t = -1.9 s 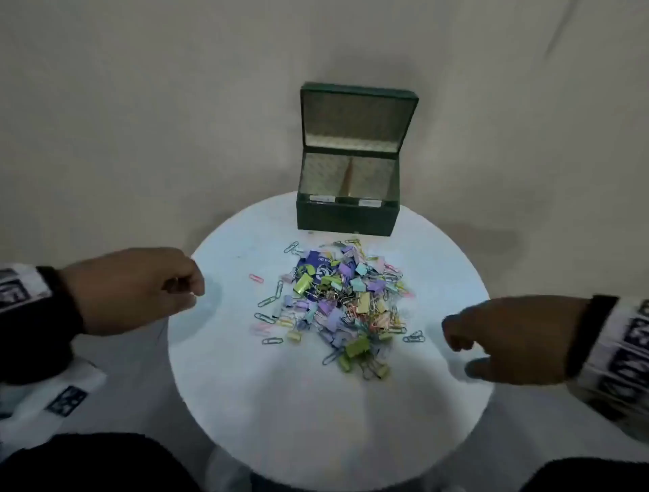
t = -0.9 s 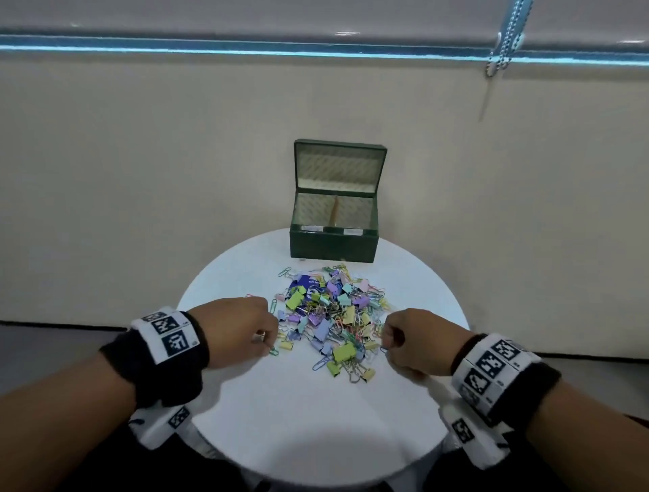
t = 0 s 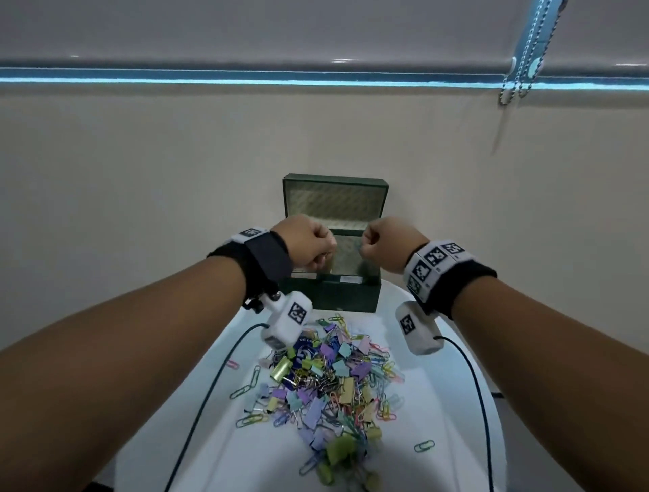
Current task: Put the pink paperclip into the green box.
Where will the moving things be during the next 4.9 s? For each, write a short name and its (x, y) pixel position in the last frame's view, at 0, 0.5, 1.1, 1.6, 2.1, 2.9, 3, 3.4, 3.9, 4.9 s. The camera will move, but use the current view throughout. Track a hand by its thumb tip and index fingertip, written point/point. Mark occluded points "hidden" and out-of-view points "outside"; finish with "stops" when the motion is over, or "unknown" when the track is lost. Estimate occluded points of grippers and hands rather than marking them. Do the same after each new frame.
left hand: (332, 243)/(331, 253) (253, 336)/(264, 333) (228, 360)/(244, 358) (254, 387)/(254, 374) (245, 371)/(243, 377) (324, 250)/(338, 234) (308, 242)/(324, 233) (271, 330)/(283, 323) (267, 316)/(287, 316) (292, 301)/(281, 315)
right hand: (365, 247)/(368, 250) (413, 429)/(407, 416) (420, 399)/(419, 399) (400, 369)/(401, 370) (407, 327)/(409, 323) (402, 330)/(390, 332) (402, 343)/(389, 341) (377, 331)/(340, 308) (367, 328)/(350, 320) (372, 330)/(362, 332)

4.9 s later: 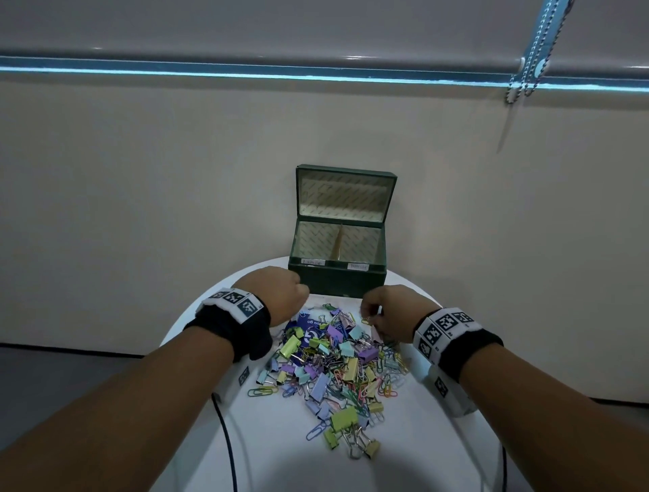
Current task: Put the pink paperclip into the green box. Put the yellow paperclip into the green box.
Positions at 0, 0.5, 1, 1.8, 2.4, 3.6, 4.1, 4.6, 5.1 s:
left hand: (300, 284)/(288, 298) (287, 281)/(288, 292) (320, 268)/(323, 277) (335, 233)/(341, 237) (303, 305)/(313, 308) (305, 304)/(324, 307) (304, 311)/(326, 309) (327, 316)/(332, 319) (312, 265)/(321, 277)
right hand: (374, 315)/(364, 316) (382, 292)/(372, 301) (375, 311)/(377, 302) (377, 274)/(380, 276) (364, 287)/(358, 295) (367, 292)/(370, 304) (352, 316)/(360, 313) (397, 271)/(393, 263) (401, 334)/(401, 332)

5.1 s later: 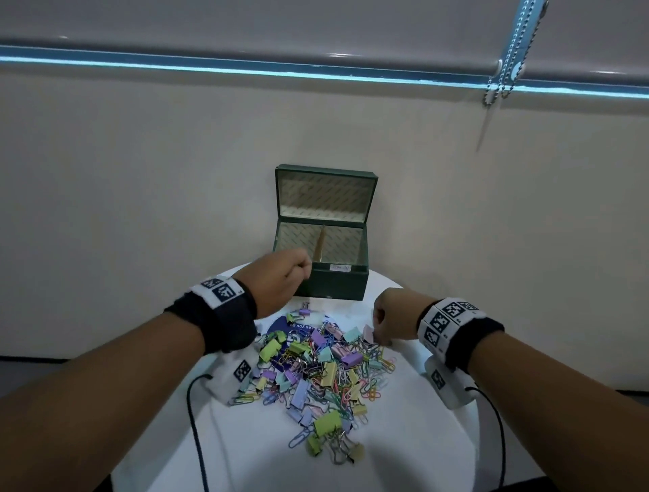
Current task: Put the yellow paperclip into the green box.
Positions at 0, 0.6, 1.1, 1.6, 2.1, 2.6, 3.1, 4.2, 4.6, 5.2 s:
left hand: (294, 268)/(303, 280) (338, 225)/(343, 205) (252, 357)/(254, 347) (249, 341)/(259, 340) (244, 347)/(250, 356) (250, 320)/(264, 317) (264, 320)/(275, 320) (282, 325)/(288, 325) (275, 334)/(282, 335) (257, 325)/(265, 327)
right hand: (385, 335)/(385, 333) (369, 269)/(377, 269) (358, 296)/(360, 296) (386, 354)/(372, 347) (386, 329)/(385, 339) (376, 352)/(384, 353) (377, 348)/(388, 348) (378, 346)/(377, 352) (376, 347)/(379, 357) (381, 350)/(384, 355)

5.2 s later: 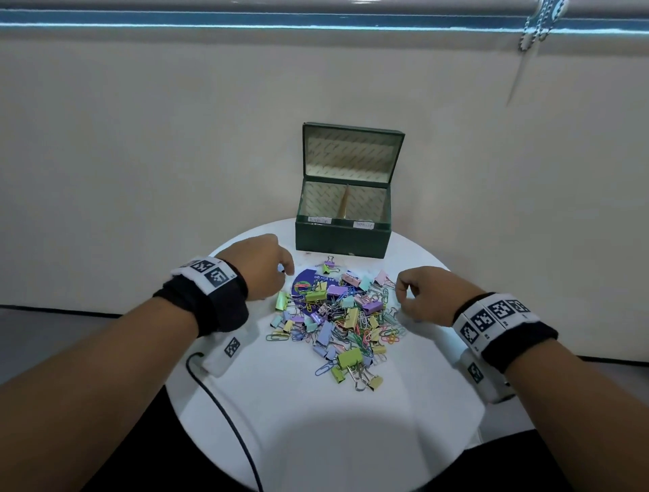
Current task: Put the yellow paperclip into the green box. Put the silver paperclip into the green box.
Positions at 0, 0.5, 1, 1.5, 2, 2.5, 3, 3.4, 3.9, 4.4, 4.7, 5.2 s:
yellow paperclip: hidden hidden hidden (393, 285) (394, 279) (356, 200) hidden hidden hidden hidden hidden hidden
left hand: (287, 273)/(294, 276) (294, 326)/(275, 324) (277, 336)/(271, 338) (352, 200)/(345, 209) (343, 195)/(376, 177) (283, 271)/(293, 270) (302, 281)/(300, 283) (298, 269)/(317, 266) (329, 344)/(352, 316) (334, 377)/(320, 352) (320, 338)/(313, 342) (320, 308)/(331, 315)
right hand: (403, 299)/(406, 303) (398, 320)/(401, 317) (408, 320)/(408, 321) (403, 284)/(408, 288) (403, 270)/(407, 280) (366, 200)/(357, 198) (408, 311)/(414, 301) (414, 322)/(413, 322) (415, 276)/(411, 264) (387, 328)/(396, 325) (398, 311)/(405, 316) (424, 266)/(433, 269)

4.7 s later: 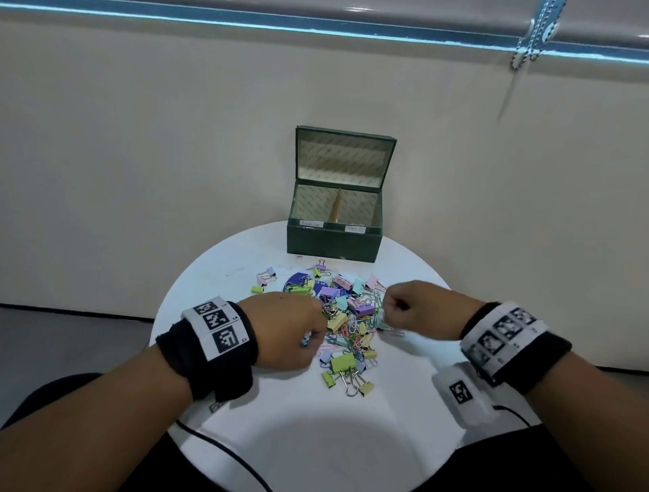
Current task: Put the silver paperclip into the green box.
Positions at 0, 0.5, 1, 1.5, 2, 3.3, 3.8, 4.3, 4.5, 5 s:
left hand: (313, 342)/(306, 346) (314, 312)/(324, 319) (322, 341)/(322, 340) (325, 314)/(318, 320) (321, 313)/(312, 318) (330, 333)/(345, 306) (317, 316)/(314, 308) (341, 335)/(341, 325) (332, 322)/(327, 324) (324, 304)/(340, 302)
right hand: (391, 316)/(398, 322) (417, 272)/(425, 276) (406, 333)/(404, 336) (372, 211)/(379, 216) (361, 196)/(360, 194) (387, 298)/(373, 303) (388, 305)/(386, 307) (392, 302)/(392, 309) (394, 299)/(397, 305) (375, 302)/(382, 310)

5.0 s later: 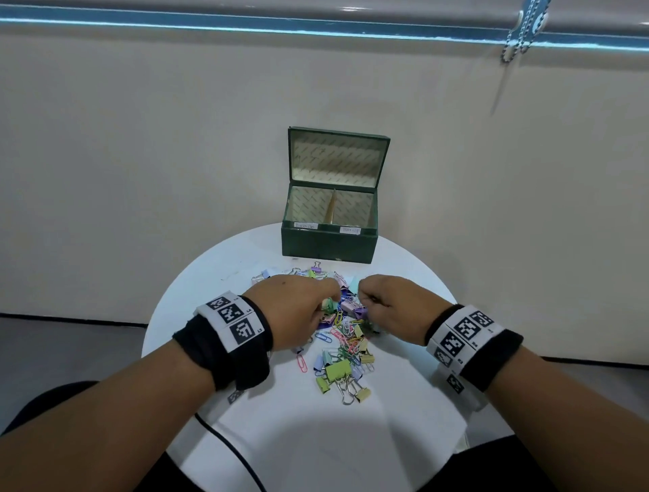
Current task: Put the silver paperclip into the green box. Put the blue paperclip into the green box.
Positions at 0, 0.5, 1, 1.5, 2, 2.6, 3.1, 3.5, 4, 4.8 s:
left hand: (318, 307)/(334, 304) (321, 349)/(333, 334) (321, 315)/(301, 324) (320, 308)/(315, 318) (305, 308)/(313, 312) (339, 234)/(347, 243) (346, 202)/(360, 196) (368, 321)/(366, 317) (355, 314)/(349, 317) (339, 217)/(347, 220)
right hand: (371, 304)/(377, 311) (345, 311)/(345, 314) (365, 282)/(361, 295) (345, 287)/(349, 290) (358, 204)/(350, 205) (409, 311)/(389, 303) (389, 309)/(376, 302) (404, 309)/(377, 310) (379, 320)/(379, 319) (387, 266)/(388, 272)

